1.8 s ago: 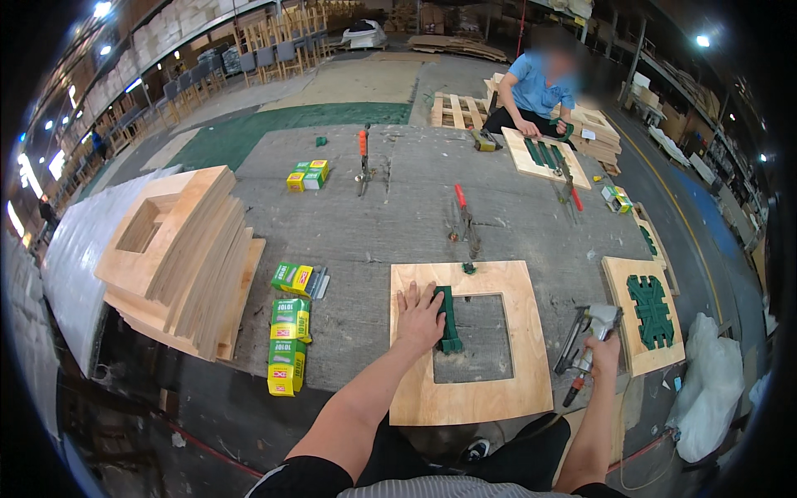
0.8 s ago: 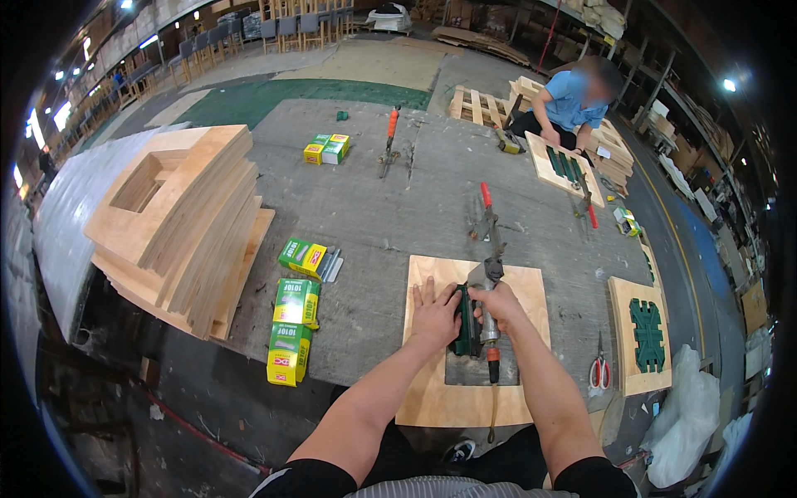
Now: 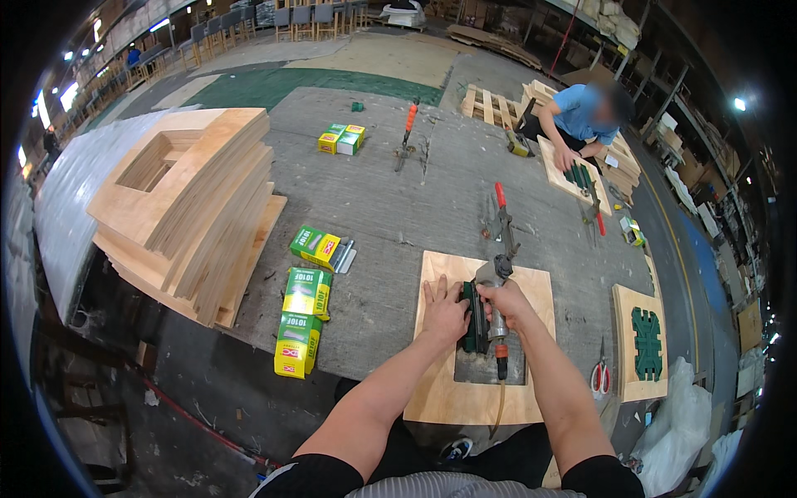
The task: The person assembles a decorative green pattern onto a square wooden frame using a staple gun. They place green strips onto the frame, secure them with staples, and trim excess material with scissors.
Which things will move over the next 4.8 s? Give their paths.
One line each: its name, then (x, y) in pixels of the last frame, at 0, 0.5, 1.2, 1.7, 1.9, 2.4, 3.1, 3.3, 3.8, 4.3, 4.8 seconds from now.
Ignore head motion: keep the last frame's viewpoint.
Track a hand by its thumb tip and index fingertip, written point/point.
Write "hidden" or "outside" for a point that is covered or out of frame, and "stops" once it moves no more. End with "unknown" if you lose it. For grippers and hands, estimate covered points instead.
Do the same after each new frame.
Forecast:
silver pneumatic staple gun: (493, 305) (490, 305) (498, 308) (550, 337) (544, 337) (552, 336) stops
green webbing strip: (470, 320) (467, 319) (471, 318) (471, 319) (469, 316) (471, 305) (470, 345) (463, 361) (465, 385) (465, 371) (465, 360)
left hand: (468, 314)/(466, 302) (464, 312)/(462, 305) (463, 314)/(463, 305) (465, 309)/(463, 303) (465, 308)/(462, 303) (467, 334)/(466, 320) (439, 375)/(441, 376) (450, 380)/(455, 392) (458, 414)/(459, 434) (440, 406)/(451, 417) (443, 405)/(443, 410)
right hand: (476, 287)/(479, 290) (471, 288)/(474, 292) (480, 289)/(482, 291) (552, 308)/(545, 315) (542, 315)/(540, 323) (506, 327)/(487, 335) (464, 365)/(450, 371) (456, 393)/(446, 404) (457, 428)/(446, 438) (458, 414)/(445, 423) (454, 400)/(440, 410)

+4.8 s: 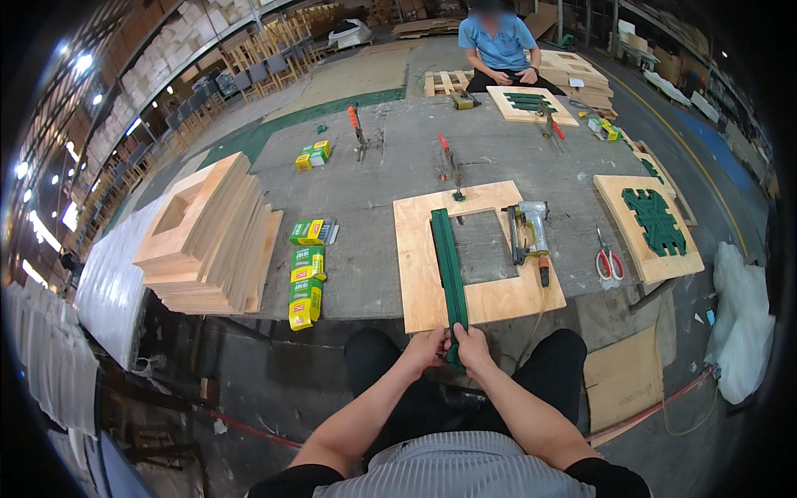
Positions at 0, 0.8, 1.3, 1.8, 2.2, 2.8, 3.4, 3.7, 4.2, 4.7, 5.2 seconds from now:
silver pneumatic staple gun: (530, 234) (530, 234) (530, 234) (530, 234) (530, 234) (530, 234) (530, 234) (536, 236) (532, 254) (487, 314) (480, 315)
left hand: (444, 329)/(449, 336) (449, 337)/(473, 312) (447, 335)/(477, 316) (452, 337)/(479, 321) (455, 341)/(479, 322) (468, 345)/(463, 338) (468, 339)/(467, 324) (472, 333)/(470, 317) (471, 330)/(468, 319) (470, 325)/(470, 314) (449, 315)/(463, 308)
right hand: (455, 324)/(446, 337) (463, 355)/(459, 373) (465, 358)/(462, 376) (469, 365)/(467, 382) (466, 364)/(468, 383) (465, 349)/(468, 350) (493, 338)/(496, 338) (535, 233)/(551, 232) (520, 235)/(529, 235) (473, 307)/(477, 308) (469, 313)/(473, 313)

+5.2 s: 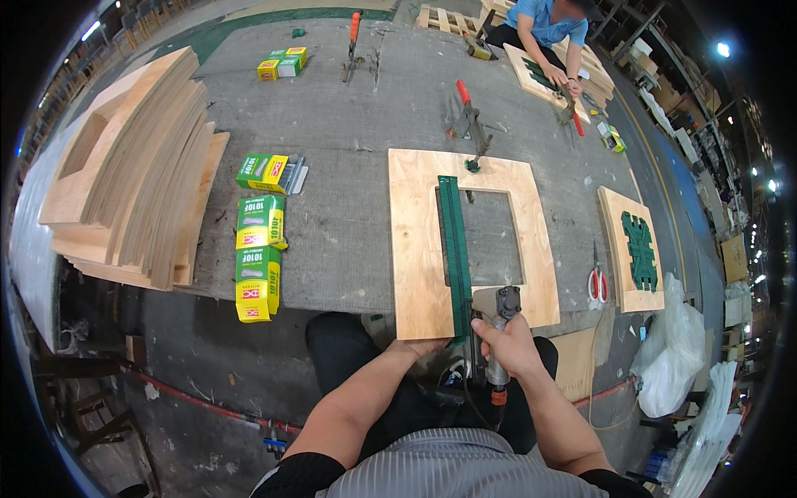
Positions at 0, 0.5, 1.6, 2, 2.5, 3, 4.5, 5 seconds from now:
silver pneumatic staple gun: (494, 336) (488, 343) (515, 350) (507, 342) (499, 339) (494, 338) (604, 294) (604, 294)
green webbing strip: (456, 260) (460, 261) (449, 237) (448, 238) (450, 235) (446, 228) hidden (411, 223)
left hand: (439, 310)/(453, 303) (459, 326)/(454, 310) (461, 263)/(469, 274) (455, 247)/(465, 261) (455, 247)/(464, 262) (452, 247)/(461, 260) (426, 239)/(437, 254) (428, 236)/(435, 252)
right hand: (475, 325)/(477, 323) (468, 328)/(472, 324) (490, 325)/(490, 324) (478, 319)/(480, 319) (470, 321)/(475, 316) (458, 323)/(465, 316) (511, 20)/(518, 21) (593, 280)/(591, 279)

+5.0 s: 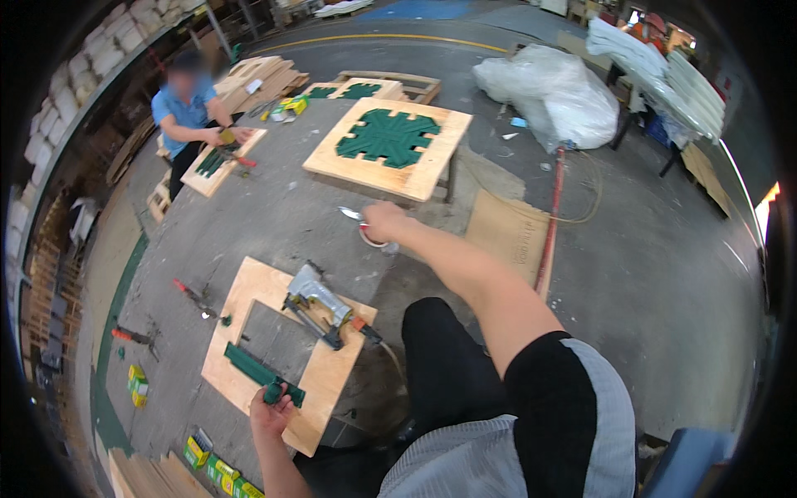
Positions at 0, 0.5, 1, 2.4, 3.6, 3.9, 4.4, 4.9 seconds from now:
red-handled scissors: (367, 227) (365, 237) (319, 364) (363, 251) (371, 244) stops
green webbing strip: hidden hidden hidden (340, 450) (318, 438) (327, 411) (329, 403) (328, 403)
left hand: (262, 383)/(277, 381) (264, 393)/(276, 390) (262, 395)/(273, 394) (333, 444)/(341, 435) (316, 434)/(314, 430) (328, 412)/(324, 406) (313, 401)/(318, 401) (313, 398)/(319, 397)
right hand: (367, 225)/(370, 223) (375, 239)/(365, 217) (339, 365)/(318, 347) (364, 252)/(363, 233) (331, 377)/(318, 365) (311, 402)/(310, 403) (324, 392)/(318, 384) (325, 391)/(318, 387)

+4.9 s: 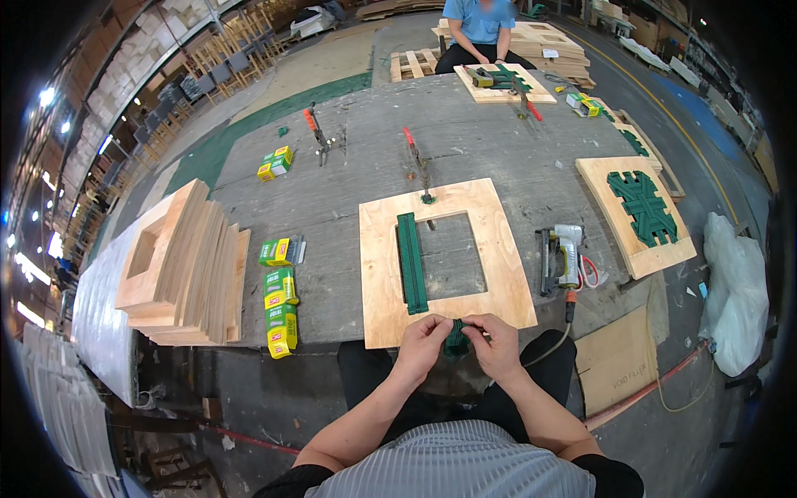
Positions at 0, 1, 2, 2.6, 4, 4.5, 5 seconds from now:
silver pneumatic staple gun: (562, 259) (562, 259) (562, 259) (545, 236) (433, 194) (436, 198) (437, 203)
green webbing strip: (457, 337) (463, 245) (461, 229) stops
left hand: (451, 323)/(454, 327) (451, 233)/(446, 225) (447, 239)/(455, 213) (448, 236)/(455, 213) (453, 237)/(457, 211) (454, 236)/(458, 213) (455, 236)/(459, 227)
right hand: (468, 329)/(467, 320) (461, 223)/(462, 222) (471, 199)/(471, 202) (567, 261)/(582, 262) (462, 207)/(470, 203) (459, 208)/(465, 204) (454, 211)/(459, 207)

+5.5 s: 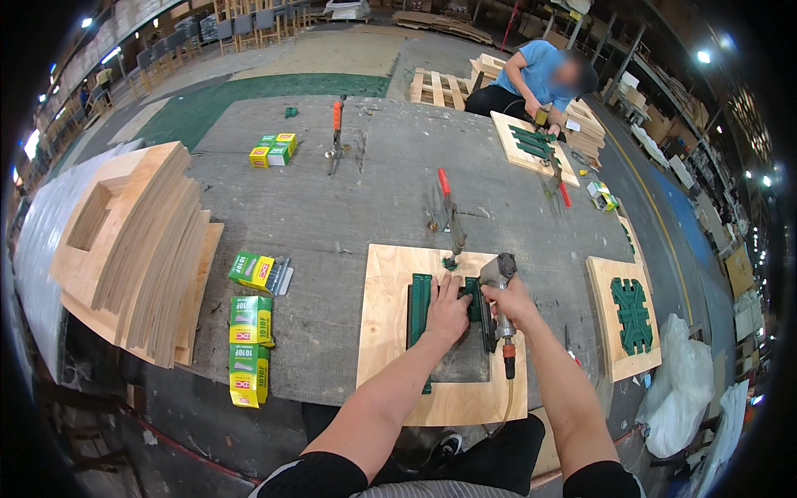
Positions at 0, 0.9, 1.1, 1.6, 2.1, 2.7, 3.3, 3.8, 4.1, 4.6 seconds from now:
silver pneumatic staple gun: (499, 301) (512, 307) (541, 322) (552, 335) stops
green webbing strip: (473, 300) (474, 299) (473, 297) (466, 291) (480, 300) (471, 326) (480, 362) (473, 352) (480, 350) (482, 340)
left hand: (463, 306)/(469, 296) (461, 304)/(467, 295) (467, 302)/(468, 291) (467, 317)/(474, 300) (485, 328)/(495, 318) (462, 410)/(470, 400) (467, 400)/(461, 387) (471, 379)/(472, 389) (479, 395)/(477, 403) (457, 421)/(467, 389)
right hand: (482, 288)/(488, 283) (502, 287)/(505, 286) (545, 296)/(543, 301) (565, 332)/(570, 325) (488, 284)/(469, 290) (470, 342)/(463, 348) (472, 412)/(464, 424) (492, 380)/(477, 392) (473, 360)/(458, 367) (488, 368)/(473, 383)

